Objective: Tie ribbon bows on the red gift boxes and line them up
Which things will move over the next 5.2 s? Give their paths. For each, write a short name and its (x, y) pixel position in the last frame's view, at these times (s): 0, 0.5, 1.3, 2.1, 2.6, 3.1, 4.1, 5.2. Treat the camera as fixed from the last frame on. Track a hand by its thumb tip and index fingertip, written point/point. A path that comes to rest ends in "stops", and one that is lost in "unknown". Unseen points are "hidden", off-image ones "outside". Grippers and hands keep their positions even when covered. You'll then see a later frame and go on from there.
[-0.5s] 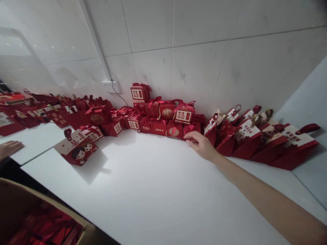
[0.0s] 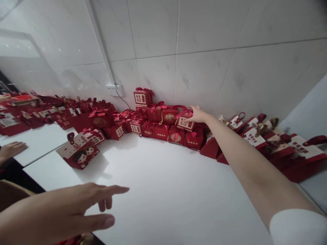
red gift box with cream double-happiness panel and ribbon bow: (186, 121) (192, 151) (189, 174) (190, 174) (189, 174) (187, 175) (183, 172) (183, 183)
left hand: (110, 209)/(120, 184) (176, 144)/(170, 144) (181, 165)/(181, 162) (178, 166)/(180, 159) (181, 164)/(179, 163) (173, 165)/(170, 163) (170, 165)/(171, 166) (180, 181)/(189, 164)
right hand: (184, 122)/(188, 107) (186, 164)/(190, 128) (199, 164)/(193, 161) (197, 168)/(201, 173) (196, 169)/(200, 174) (195, 168)/(194, 172) (188, 176)/(181, 177) (207, 202)/(213, 204)

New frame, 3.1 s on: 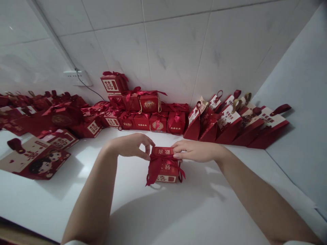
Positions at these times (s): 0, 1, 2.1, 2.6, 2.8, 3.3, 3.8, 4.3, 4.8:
red gift box with cream double-happiness panel and ribbon bow: (165, 167) (161, 164) (161, 176) (161, 179) (161, 179) (161, 180) (164, 175) (167, 169) (166, 169)
left hand: (150, 158)/(147, 157) (147, 159)/(149, 159) (157, 175)/(168, 154) (149, 168)/(152, 158) (150, 171)/(147, 165) (149, 174)/(147, 166) (159, 166)/(144, 162) (159, 170)/(155, 167) (170, 158)/(147, 164)
right hand: (173, 157)/(173, 162) (164, 168)/(159, 170) (185, 191)/(191, 192) (172, 166)/(168, 159) (173, 175)/(175, 170) (173, 177)/(173, 175) (174, 162)/(176, 167) (175, 160)/(176, 163) (175, 160)/(178, 166)

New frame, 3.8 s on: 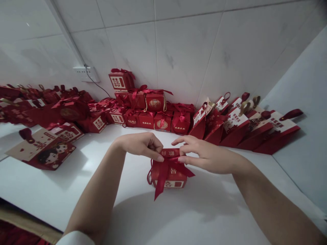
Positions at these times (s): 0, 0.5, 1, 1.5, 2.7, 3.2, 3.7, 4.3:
red gift box with cream double-happiness panel and ribbon bow: (169, 171) (172, 166) (171, 166) (172, 165) (172, 161) (174, 159) stops
left hand: (165, 161)/(150, 157) (165, 166)/(160, 164) (175, 155)/(151, 160) (176, 158)/(156, 155) (175, 153)/(155, 154) (175, 150)/(155, 159) (176, 150)/(156, 159) (163, 139)/(160, 132)
right hand: (180, 159)/(181, 165) (180, 157)/(181, 161) (180, 157)/(183, 164) (179, 145)/(188, 159) (177, 148)/(184, 151) (181, 141)/(187, 149) (175, 157)/(177, 159) (190, 166)/(188, 142)

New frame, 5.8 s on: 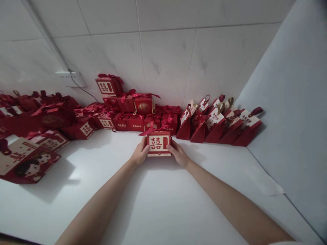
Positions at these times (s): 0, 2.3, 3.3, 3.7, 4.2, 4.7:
left hand: (149, 144)/(151, 136) (145, 143)/(149, 137) (157, 145)/(152, 132) (147, 139)/(157, 137) stops

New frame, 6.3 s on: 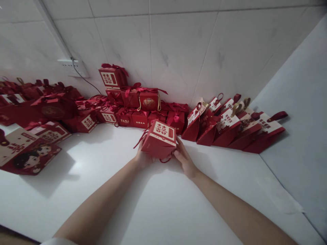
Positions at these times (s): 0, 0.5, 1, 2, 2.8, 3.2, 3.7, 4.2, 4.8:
red gift box with cream double-happiness panel and ribbon bow: (160, 140) (164, 145) (161, 140) (163, 136) (175, 148) (173, 146) (161, 148) (160, 123) (159, 133)
left hand: (147, 135)/(162, 139) (154, 139)/(164, 142) (151, 135)/(167, 141) (151, 134)/(169, 144) (168, 158)/(163, 136) (167, 161)/(164, 137) (144, 132)/(142, 135) unknown

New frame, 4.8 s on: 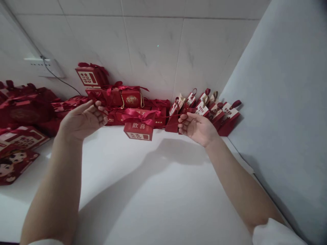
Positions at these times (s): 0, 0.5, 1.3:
red gift box with cream double-happiness panel and ribbon bow: (138, 125) (155, 105) (159, 173)
left hand: (94, 102)/(101, 105) (118, 119)/(111, 96) (155, 155)/(158, 141)
right hand: (187, 114)/(185, 114) (189, 115)/(200, 92) (162, 162)/(150, 160)

